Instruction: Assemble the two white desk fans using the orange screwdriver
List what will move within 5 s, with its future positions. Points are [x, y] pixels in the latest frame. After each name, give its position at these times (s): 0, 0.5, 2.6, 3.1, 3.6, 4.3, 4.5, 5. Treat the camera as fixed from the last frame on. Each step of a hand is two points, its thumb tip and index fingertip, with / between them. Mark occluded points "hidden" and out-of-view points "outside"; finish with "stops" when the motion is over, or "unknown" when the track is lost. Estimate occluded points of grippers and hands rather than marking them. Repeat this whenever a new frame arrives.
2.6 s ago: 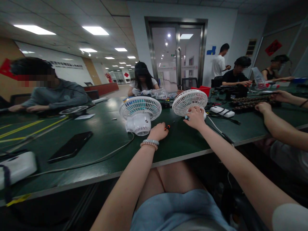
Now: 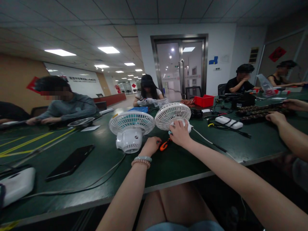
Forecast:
left hand: [160, 143]/[163, 142] [161, 136]/[163, 132] [180, 126]/[178, 127] [182, 133]/[182, 129] [183, 136]/[183, 129] [181, 137]/[181, 130] stops
right hand: [171, 134]/[171, 127] [171, 131]/[170, 132] [187, 117]/[184, 122] [187, 117]/[191, 117] [184, 121]/[193, 116] [182, 123]/[191, 116] [182, 123]/[191, 117] [187, 120]/[191, 120]

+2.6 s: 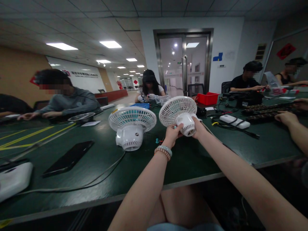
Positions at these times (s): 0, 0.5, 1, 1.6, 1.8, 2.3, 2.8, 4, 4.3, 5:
all-white desk fan: [180, 116] [182, 114] [180, 116] [178, 118] [178, 118] [180, 117] [184, 117] [187, 118] stops
left hand: [183, 124]/[181, 125] [185, 131]/[185, 127] [186, 134]/[186, 127] [184, 136]/[184, 128] [184, 136]/[184, 129] [185, 137]/[182, 128] [184, 137]/[184, 128] [155, 135]/[158, 129] [154, 140]/[158, 135] [158, 147]/[161, 138]
right hand: [191, 115]/[187, 119] [191, 115]/[195, 114] [188, 118]/[197, 113] [186, 120]/[195, 114] [185, 121]/[195, 114] [191, 118]/[195, 117] [193, 120]/[194, 118] [187, 125]/[199, 113] [157, 130]/[157, 130] [163, 145]/[159, 141]

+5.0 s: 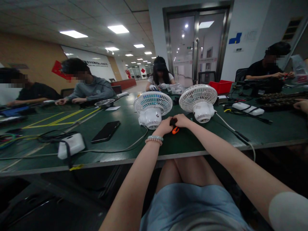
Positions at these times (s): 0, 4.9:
left hand: [172, 126]/[174, 119] [167, 117]/[169, 115]

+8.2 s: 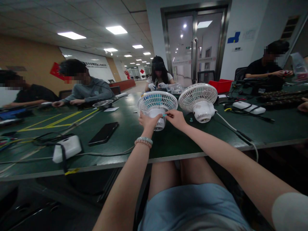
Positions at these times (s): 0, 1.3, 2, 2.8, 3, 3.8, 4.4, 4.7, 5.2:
left hand: [160, 115]/[140, 112] [160, 115]/[142, 111] [163, 118]/[165, 114] stops
right hand: [166, 117]/[164, 115] [164, 116]/[162, 114] [165, 116]/[163, 113] [177, 124]/[173, 126] [177, 124]/[173, 126] [169, 115]/[165, 111] stops

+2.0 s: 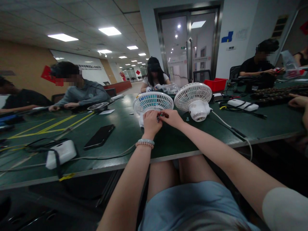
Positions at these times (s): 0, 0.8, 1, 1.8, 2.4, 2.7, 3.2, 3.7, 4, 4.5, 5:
right hand: [161, 117]/[160, 114] [173, 124]/[170, 126] [173, 125]/[170, 127] [165, 115]/[161, 112] stops

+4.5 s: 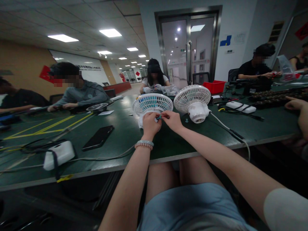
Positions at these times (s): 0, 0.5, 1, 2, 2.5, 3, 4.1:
orange screwdriver: hidden hidden hidden [177, 117] [182, 107] stops
right hand: [163, 117]/[160, 115] [163, 117]/[160, 115] [163, 117]/[160, 116] [180, 122]/[175, 121] [181, 104]/[183, 100] [181, 102]/[182, 99] [184, 105]/[182, 101]

